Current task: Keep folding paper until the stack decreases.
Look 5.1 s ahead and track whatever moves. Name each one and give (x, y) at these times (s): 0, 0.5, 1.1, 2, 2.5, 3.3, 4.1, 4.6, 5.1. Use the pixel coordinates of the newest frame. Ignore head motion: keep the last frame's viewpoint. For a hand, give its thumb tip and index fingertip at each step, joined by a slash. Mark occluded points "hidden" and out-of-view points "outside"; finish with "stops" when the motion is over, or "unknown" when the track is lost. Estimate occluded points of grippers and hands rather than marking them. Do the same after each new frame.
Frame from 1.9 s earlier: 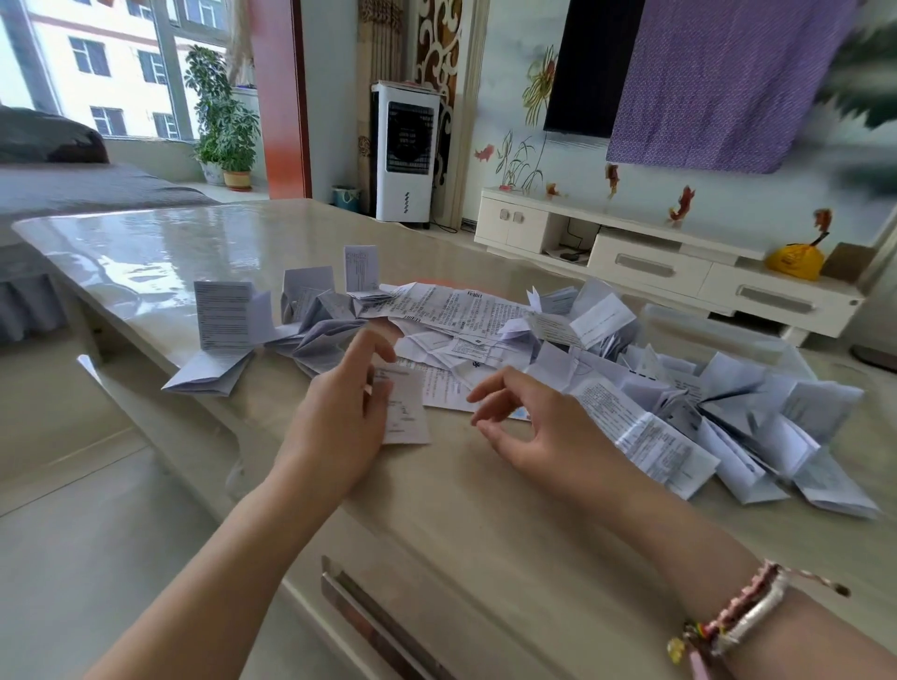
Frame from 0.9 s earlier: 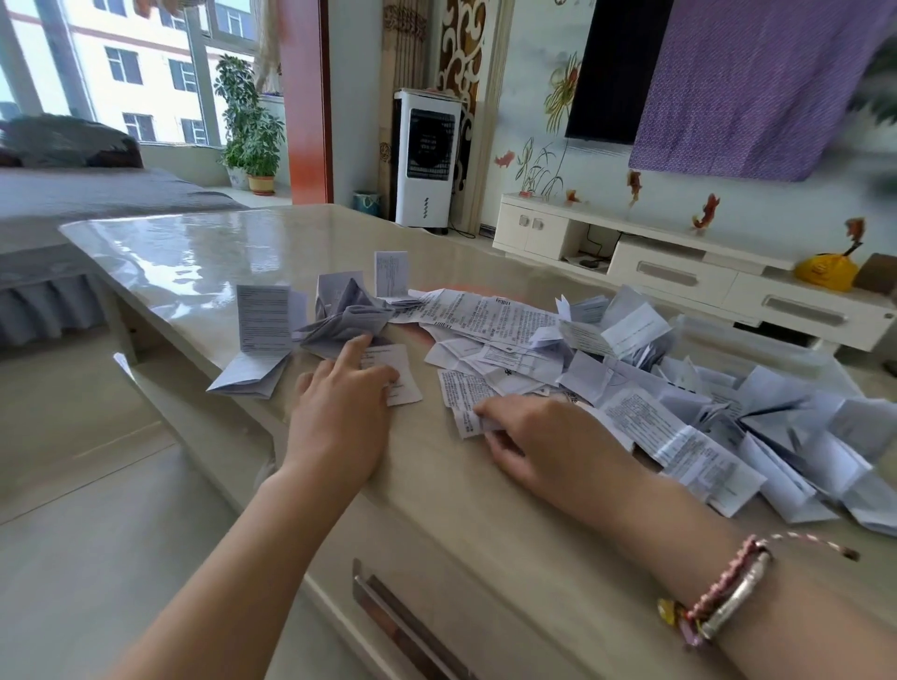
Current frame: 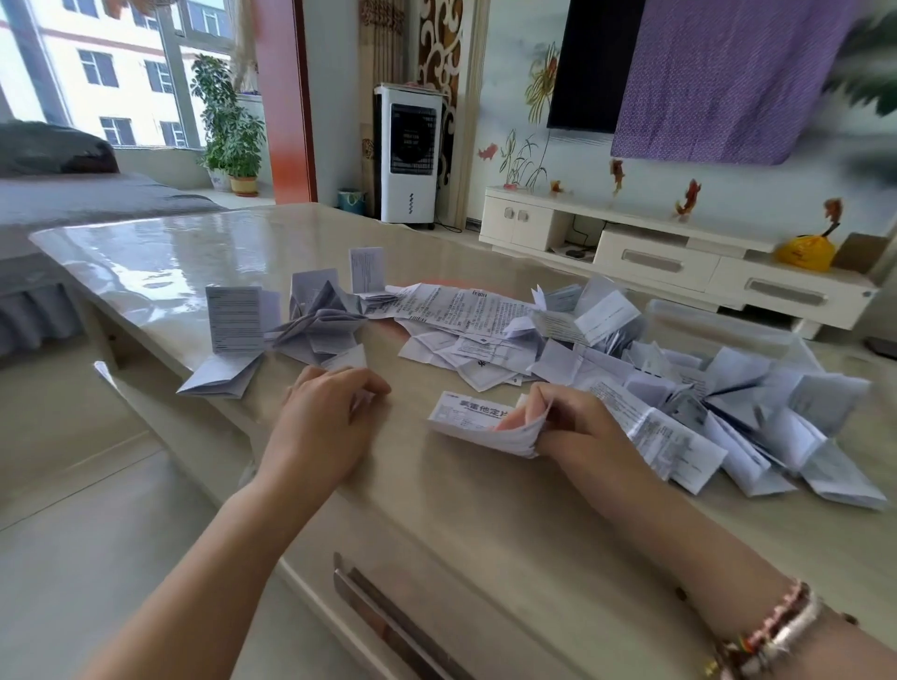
folded printed paper leaflet: (346, 360) (337, 386) stops
white printed paper leaflet: (489, 422) (477, 402) (456, 435) (462, 428) (465, 415) (470, 419) (465, 419) (368, 341) (347, 367)
left hand: (368, 399)/(389, 391) (457, 405)/(449, 397) (444, 426)/(414, 334) (438, 462)/(460, 451) (445, 443)/(464, 416) (449, 421)/(446, 397) (454, 429)/(449, 417) (339, 342)/(336, 318) (315, 352)/(309, 337)
right hand: (522, 434)/(514, 437) (523, 390)/(540, 424) (491, 441)/(470, 417) (515, 451)/(486, 436) (508, 434)/(491, 434) (503, 430)/(512, 393) (485, 429)/(480, 429) (481, 382)/(482, 360) (441, 382)/(431, 382)

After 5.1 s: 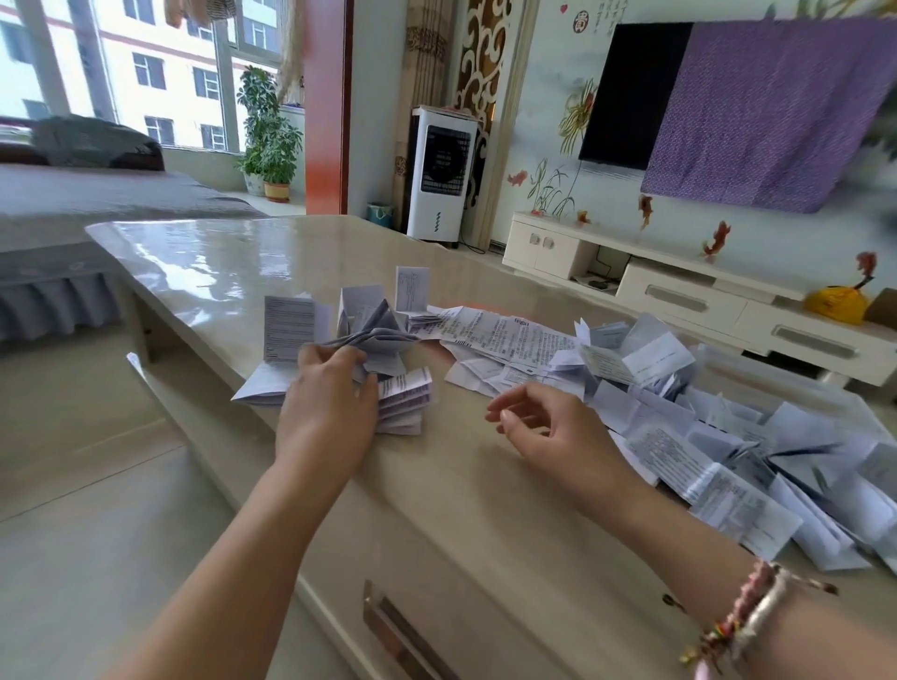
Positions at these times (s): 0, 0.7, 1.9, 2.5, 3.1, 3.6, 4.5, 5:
white printed paper leaflet: (399, 388) (403, 392) (371, 382) stops
large paper leaflet with QR code: (505, 338) (498, 332) (549, 482) (533, 433) (536, 446) (540, 453) (540, 464) (566, 459)
left hand: (369, 371)/(362, 354) (415, 398)/(420, 362) (474, 476)/(504, 460) (499, 452)/(464, 376) (546, 506)/(508, 442) (497, 451)/(490, 391) (530, 477)/(509, 468) (520, 450)/(528, 450)
right hand: (498, 413)/(488, 413) (464, 342)/(460, 351) (566, 486)/(581, 457) (567, 455)/(590, 435) (543, 498)/(541, 447) (564, 451)/(584, 443) (559, 481)/(546, 462) (571, 465)/(552, 449)

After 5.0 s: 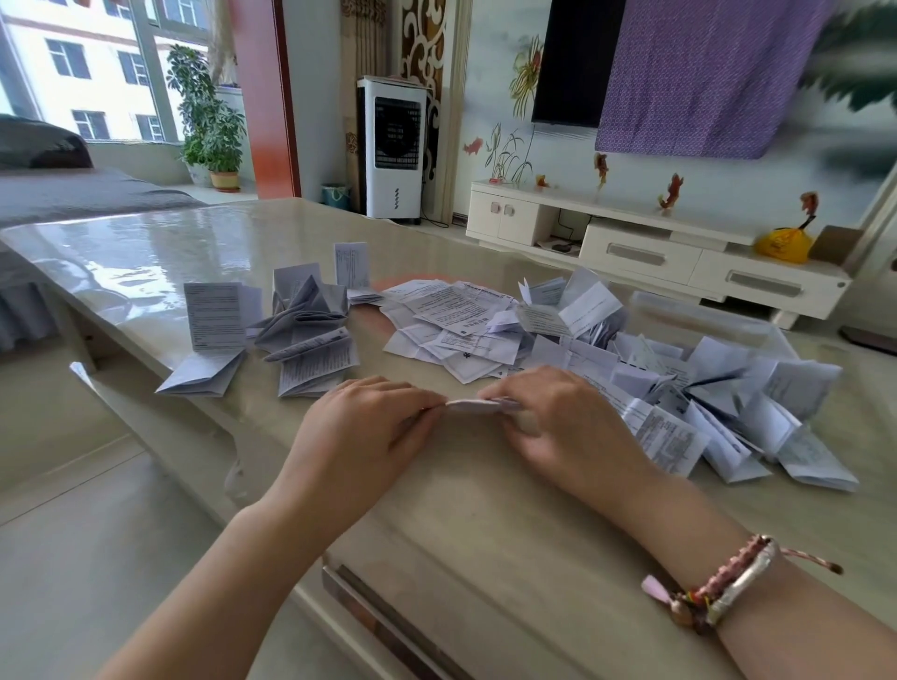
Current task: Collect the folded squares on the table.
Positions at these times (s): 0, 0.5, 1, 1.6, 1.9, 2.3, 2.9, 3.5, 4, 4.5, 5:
large paper leaflet with QR code: (476, 407) (441, 389) (477, 411) (483, 428) (461, 412) (396, 330) (350, 304) (363, 312) stops
left hand: (439, 405)/(451, 405) (399, 382)/(387, 373) (419, 354)/(410, 377) (472, 437)/(473, 431) (462, 432)/(463, 428) (395, 368)/(399, 351) (348, 373)/(354, 371) (359, 379)/(366, 380) (390, 389)/(394, 377) (402, 382)/(402, 363) (401, 383)/(399, 352)
right hand: (498, 415)/(479, 403) (492, 411)/(487, 325) (483, 405)/(477, 427) (470, 451)/(472, 422) (483, 427)/(485, 438) (428, 337)/(416, 331) (373, 320)/(358, 307) (441, 329)/(449, 295) (442, 345)/(455, 306) (444, 341)/(449, 319) (449, 343)/(453, 355)

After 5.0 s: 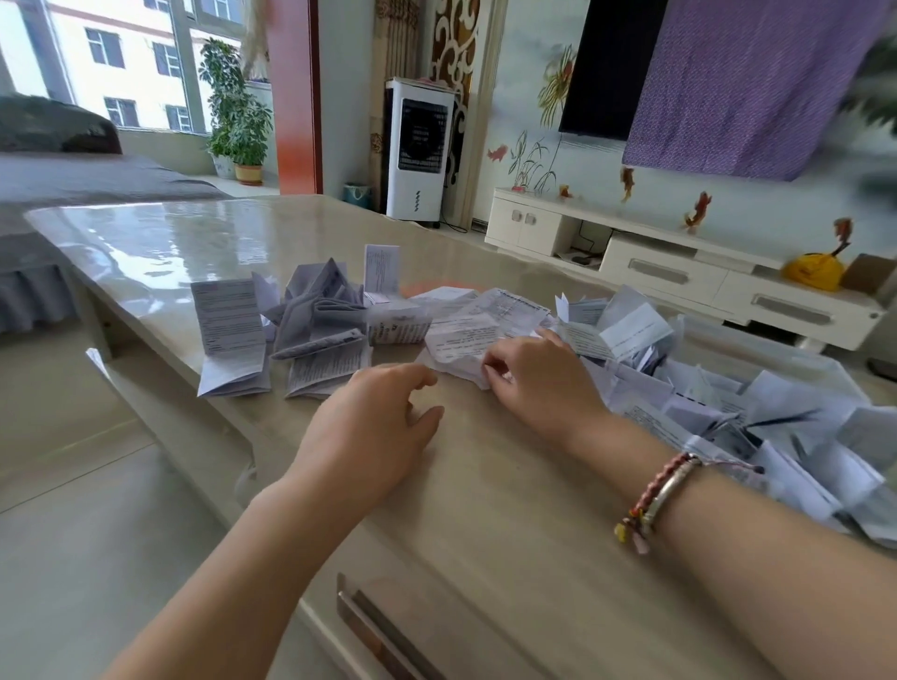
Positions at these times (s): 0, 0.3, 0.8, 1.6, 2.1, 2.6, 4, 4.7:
small white paper slip: (464, 344) (497, 415) (520, 424) (516, 446) (516, 446) (521, 432) (533, 435) (528, 454)
left hand: (439, 404)/(437, 368) (457, 436)/(466, 409) (468, 427)/(463, 429) (517, 468)/(492, 437) (522, 469)/(492, 440) (501, 424)/(480, 446) (498, 428)/(503, 373) (489, 439)/(493, 444)
right hand: (489, 361)/(491, 374) (507, 432)/(501, 431) (541, 433)/(553, 405) (521, 467)/(518, 451) (516, 463)/(516, 430) (529, 447)/(525, 442) (536, 438)/(529, 444) (536, 436)/(549, 399)

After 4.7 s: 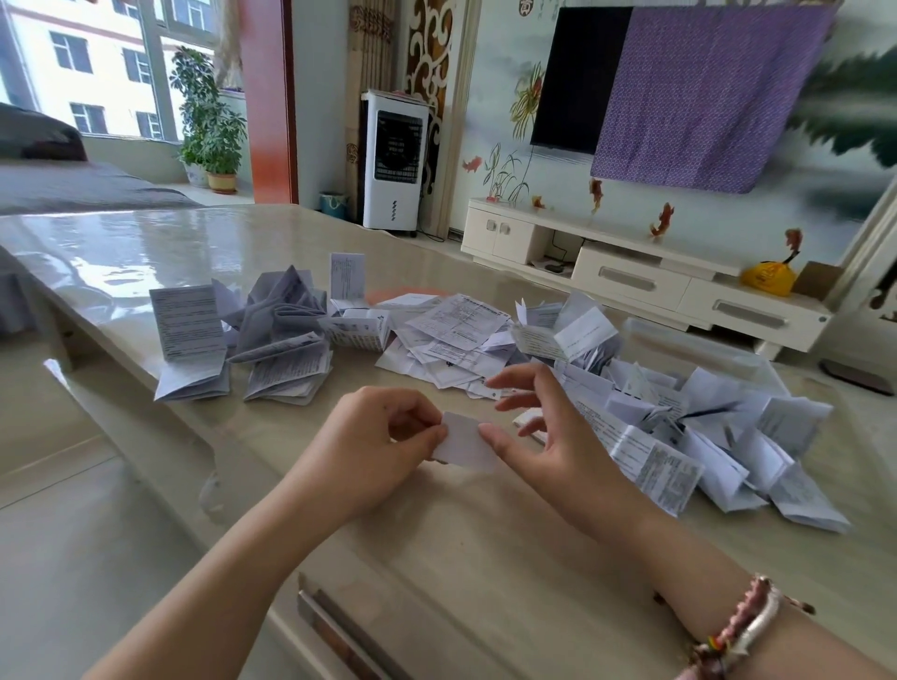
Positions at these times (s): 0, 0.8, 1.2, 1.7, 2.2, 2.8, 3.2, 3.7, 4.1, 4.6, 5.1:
small white paper slip: (464, 442) (346, 364) (341, 352) stops
small white paper slip: (460, 322) (460, 322) (447, 320) (433, 350) (458, 408) (456, 432) (456, 435) (451, 422) (460, 432) (453, 441) (460, 424)
left hand: (437, 433)/(439, 436) (336, 388)/(336, 400) (337, 391)/(340, 402) (373, 402)/(368, 374) (407, 426)/(416, 422) (413, 426)/(399, 369) (440, 446)/(442, 429) (449, 445)/(439, 433) (423, 421)/(430, 403) (439, 440)/(436, 418) (447, 445)/(454, 404)
right hand: (478, 428)/(490, 393) (365, 364)/(368, 363) (426, 330)/(432, 341) (450, 380)/(435, 376) (488, 447)/(485, 431) (486, 426)/(508, 395) (461, 470)/(459, 437) (479, 437)/(473, 442) (483, 430)/(482, 415) (465, 458)/(466, 435) (494, 446)/(474, 442)

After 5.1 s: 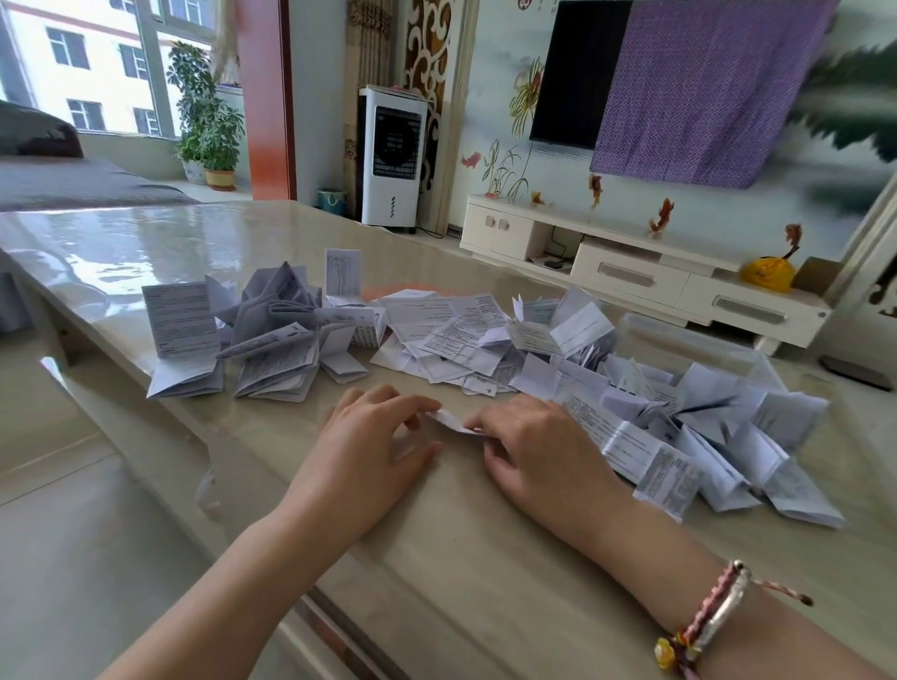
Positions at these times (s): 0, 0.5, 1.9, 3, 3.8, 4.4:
small white paper slip: (454, 421) (475, 436) (360, 350) (365, 338) stops
white printed paper sheet: (460, 338) (460, 338) (460, 338) (426, 371) (432, 396) (438, 410)
left hand: (442, 442)/(449, 401) (444, 426)/(462, 416) (339, 390)/(350, 385) (396, 417)/(389, 346) (410, 391)/(399, 387) (405, 404)/(406, 374)
right hand: (489, 443)/(469, 439) (463, 429)/(467, 424) (389, 355)/(368, 337) (451, 414)/(436, 407) (461, 399)/(481, 421) (469, 422)/(470, 374)

